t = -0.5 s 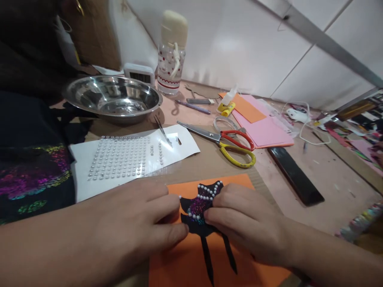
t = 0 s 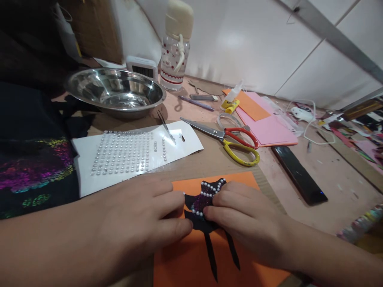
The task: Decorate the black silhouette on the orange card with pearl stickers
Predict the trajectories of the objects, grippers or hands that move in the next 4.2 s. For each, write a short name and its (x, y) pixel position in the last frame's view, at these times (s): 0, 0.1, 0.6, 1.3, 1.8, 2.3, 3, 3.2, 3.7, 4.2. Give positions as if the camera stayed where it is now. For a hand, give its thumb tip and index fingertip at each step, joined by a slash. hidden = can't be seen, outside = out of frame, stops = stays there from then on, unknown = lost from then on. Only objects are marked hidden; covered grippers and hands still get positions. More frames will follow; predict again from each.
left hand: (174, 222)/(184, 238) (173, 222)/(185, 236) (174, 223)/(190, 235) (181, 221)/(193, 233) unknown
right hand: (216, 217)/(206, 219) (217, 218)/(207, 219) (230, 223)/(214, 219) (221, 232)/(209, 224) (262, 185)/(247, 186) (252, 179)/(237, 178) (235, 189)/(222, 188) (235, 193)/(221, 194) (221, 198)/(203, 197) (187, 167)/(178, 178)

